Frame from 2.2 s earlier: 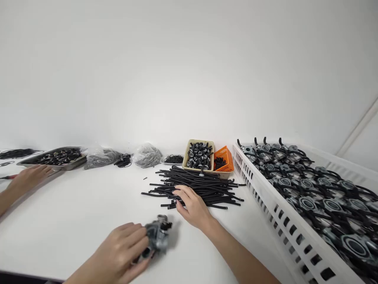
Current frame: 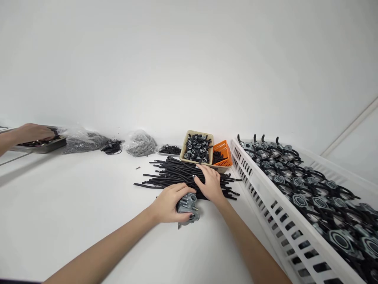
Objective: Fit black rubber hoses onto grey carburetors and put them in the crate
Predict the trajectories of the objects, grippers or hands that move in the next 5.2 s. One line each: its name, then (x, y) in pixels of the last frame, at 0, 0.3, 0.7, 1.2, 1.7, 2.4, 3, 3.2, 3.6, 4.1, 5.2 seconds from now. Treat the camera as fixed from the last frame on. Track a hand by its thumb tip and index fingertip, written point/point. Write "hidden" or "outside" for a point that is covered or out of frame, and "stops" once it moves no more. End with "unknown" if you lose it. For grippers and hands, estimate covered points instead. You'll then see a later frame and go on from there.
carburetor cap with curved black elbow: hidden (202, 169) (189, 182) (192, 186) (192, 184) stops
left hand: (191, 214)/(196, 195) (191, 215)/(196, 194) (188, 209)/(193, 192) (187, 201)/(187, 191) (186, 202)/(189, 185) (186, 203)/(190, 185) (186, 202)/(190, 187) (186, 201)/(188, 192) (187, 201)/(187, 194) stops
right hand: (197, 176)/(196, 165) (203, 168)/(202, 167) (189, 182)/(193, 174) (192, 187)/(191, 181) (193, 187)/(191, 180) (194, 189)/(192, 181) (191, 189)/(191, 182) (190, 189)/(191, 183) (187, 188)/(187, 187) (191, 186)/(192, 186) (190, 186)/(191, 185)

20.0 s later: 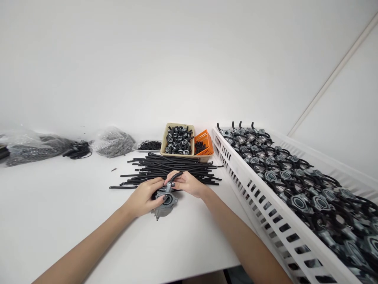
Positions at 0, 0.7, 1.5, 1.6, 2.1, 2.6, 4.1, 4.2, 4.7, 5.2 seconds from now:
grey carburetor: (165, 201) (166, 202) (166, 202) (166, 202) (165, 202) (165, 201) (142, 169) (142, 171) (140, 170) (139, 169)
carburetor cap with curved black elbow: (174, 178) (175, 184) (173, 181) (173, 182) (171, 181) (165, 181) (140, 147) (143, 147) (139, 147) (136, 147)
long black rubber hose: hidden hidden hidden hidden hidden hidden hidden hidden (180, 182) (202, 167)
left hand: (167, 194)/(168, 191) (167, 197)/(170, 190) (166, 197)/(168, 191) (166, 197)/(168, 191) (166, 197)/(167, 192) (167, 195)/(164, 179) (132, 161)/(141, 157) (133, 162)/(142, 157) (129, 161)/(141, 159) (128, 163)/(139, 160)
right hand: (172, 187)/(167, 185) (173, 188)/(170, 185) (168, 188)/(175, 184) (171, 187)/(173, 185) (171, 186)/(170, 184) (165, 190)/(166, 184) (172, 192)/(171, 194) (172, 192)/(169, 191) (176, 182)/(173, 182) (213, 150)/(216, 139)

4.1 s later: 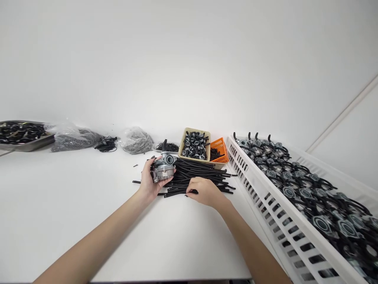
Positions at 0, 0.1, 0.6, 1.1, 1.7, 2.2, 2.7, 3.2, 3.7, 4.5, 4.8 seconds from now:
grey carburetor: (164, 168) (164, 169) (162, 168) (161, 167) (165, 169) (168, 173) (168, 173) (168, 175) (173, 178) stops
carburetor cap with curved black elbow: (164, 148) (166, 148) (164, 147) (161, 147) (165, 148) (169, 150) (169, 152) (170, 154) (176, 155) stops
long black rubber hose: hidden hidden (198, 185) (220, 172) (219, 192) (216, 189) (212, 188) (217, 202) (189, 176) (191, 165) (188, 164)
left hand: (157, 159)/(163, 157) (158, 160)/(164, 157) (155, 159)/(163, 159) (154, 160)/(162, 159) (159, 163)/(163, 156) (161, 165)/(165, 157) (162, 166)/(165, 159) (162, 168)/(165, 162) (166, 169)/(170, 164) (168, 169)/(173, 163) (167, 169)/(173, 163)
right hand: (189, 193)/(187, 195) (188, 193)/(185, 192) (194, 184)/(191, 184) (233, 158)/(236, 147) (191, 171)/(183, 177) (187, 179)/(188, 192) (184, 179)/(177, 181) (179, 183)/(184, 198) (184, 178)/(185, 190) (181, 182)/(190, 174) (182, 182)/(187, 175)

